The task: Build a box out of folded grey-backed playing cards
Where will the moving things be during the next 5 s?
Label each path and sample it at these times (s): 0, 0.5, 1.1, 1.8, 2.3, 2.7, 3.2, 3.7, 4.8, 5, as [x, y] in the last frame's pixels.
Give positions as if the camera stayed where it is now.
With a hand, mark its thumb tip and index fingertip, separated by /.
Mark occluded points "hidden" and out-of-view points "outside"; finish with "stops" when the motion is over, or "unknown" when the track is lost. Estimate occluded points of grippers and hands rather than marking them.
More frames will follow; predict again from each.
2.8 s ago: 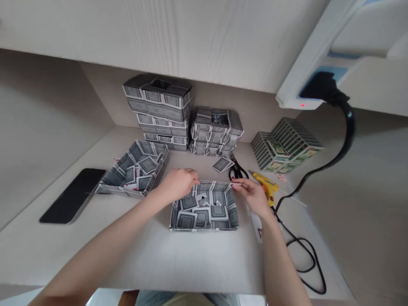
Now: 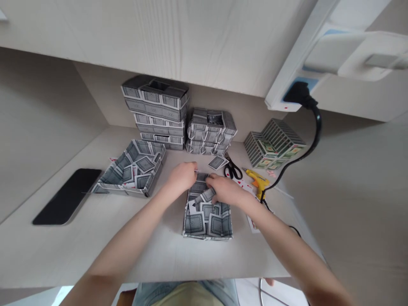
folded grey-backed playing card: [208, 195] [214, 160] [219, 159] [209, 169] [208, 169] [205, 171] [201, 171] [198, 171] [204, 170] [204, 170]
left hand: [196, 173]/[195, 173] [205, 161]/[209, 157] [194, 173]/[197, 174] [196, 173]/[198, 175] [196, 173]/[196, 177] [195, 174]/[194, 179] [195, 172]/[188, 178] [195, 173]/[189, 178] [195, 174]/[195, 179] [196, 174]/[197, 178]
right hand: [214, 200]/[210, 190] [211, 167]/[220, 170] [214, 166]/[227, 162] [210, 171]/[205, 167] [209, 171]/[205, 169] [207, 173]/[201, 170] [203, 172]/[200, 170] [201, 172]/[198, 170] [208, 172]/[206, 169] [209, 172]/[207, 169]

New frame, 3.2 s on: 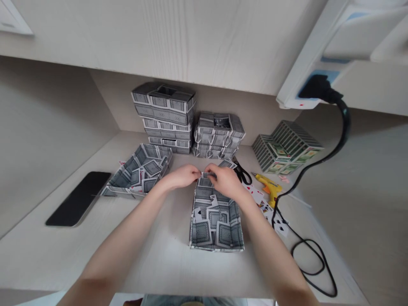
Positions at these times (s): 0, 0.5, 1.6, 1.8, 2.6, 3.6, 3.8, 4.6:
open box of grey playing cards: [216, 215] [215, 214] [215, 219] [214, 219] [214, 219] [214, 219] [215, 221] [211, 224]
left hand: [202, 175]/[195, 182] [202, 176]/[196, 182] [202, 178]/[202, 183] [203, 178]/[204, 182] [204, 180]/[205, 184] [204, 179]/[206, 180] [204, 181]/[206, 185] [203, 182]/[208, 182]
right hand: [211, 176]/[207, 174] [209, 175]/[205, 174] [216, 176]/[214, 173] [217, 176]/[214, 173] [216, 178]/[213, 176] [213, 179]/[212, 182] [213, 179]/[210, 184] [216, 180]/[213, 179]

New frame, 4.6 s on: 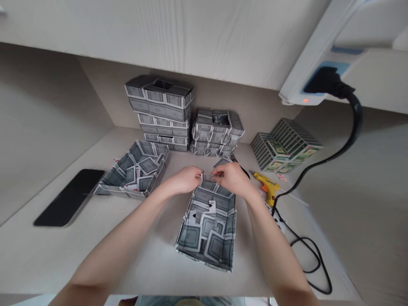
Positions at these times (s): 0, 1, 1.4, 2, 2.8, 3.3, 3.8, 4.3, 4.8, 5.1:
folded grey-backed playing card: [208, 225] [208, 225] [208, 225] [208, 225] [208, 225] [208, 225] [208, 225] [208, 225] [206, 217] [203, 211]
left hand: [201, 181]/[206, 180] [208, 181]/[205, 164] [207, 182]/[205, 165] [206, 170]/[212, 169] [207, 171]/[213, 168] [199, 159]/[212, 167] [214, 173]/[217, 175] [215, 175]/[218, 176] [203, 174]/[207, 177] [201, 174]/[206, 177]
right hand: [214, 178]/[211, 178] [212, 176]/[210, 176] [212, 176]/[211, 175] [212, 178]/[211, 177] [210, 180]/[209, 180] [210, 180]/[209, 179] [219, 176]/[215, 177] [219, 177]/[217, 177] [208, 219]/[207, 210] [208, 212]/[210, 206]

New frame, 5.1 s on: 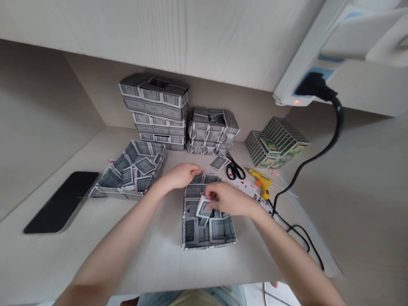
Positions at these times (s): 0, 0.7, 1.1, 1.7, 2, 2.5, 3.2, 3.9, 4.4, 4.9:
folded grey-backed playing card: [204, 207] [230, 173] [236, 169] [230, 168] [226, 171] [223, 174] [216, 174] stops
left hand: [200, 172]/[204, 174] [206, 174]/[209, 175] [207, 173]/[208, 175] [207, 176]/[208, 175] stops
right hand: [208, 208]/[209, 202] [230, 177]/[225, 170] [237, 169]/[237, 171] [227, 173]/[228, 164] [226, 176]/[222, 170] [223, 176]/[218, 174] [216, 176]/[213, 178] [214, 175]/[211, 176] [221, 176]/[218, 177] [221, 176]/[218, 176]

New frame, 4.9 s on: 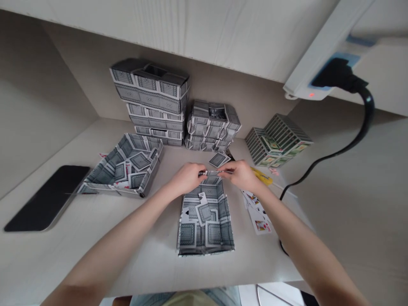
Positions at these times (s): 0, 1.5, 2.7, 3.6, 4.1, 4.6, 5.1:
folded grey-backed playing card: [214, 173] [208, 174] stops
right hand: [220, 175]/[217, 174] [214, 173]/[208, 175] [214, 176]/[211, 176] [213, 173]/[211, 174] [216, 175]/[213, 177] [221, 173]/[217, 176] [215, 174]/[210, 176]

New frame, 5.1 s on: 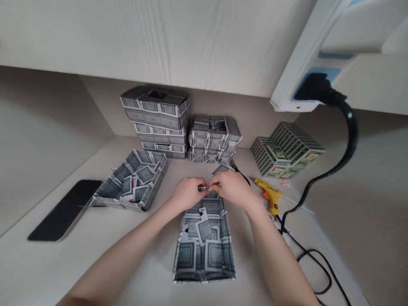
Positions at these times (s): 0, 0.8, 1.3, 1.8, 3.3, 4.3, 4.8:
open box of grey playing cards: [204, 238] [201, 240] [199, 240] [199, 241] [200, 249] [207, 227] [207, 227]
left hand: [207, 192]/[206, 190] [204, 195]/[203, 192] [204, 194]/[205, 191] [207, 195]/[207, 192] [208, 198]/[206, 196] [202, 182]/[205, 181] [198, 187]/[204, 182]

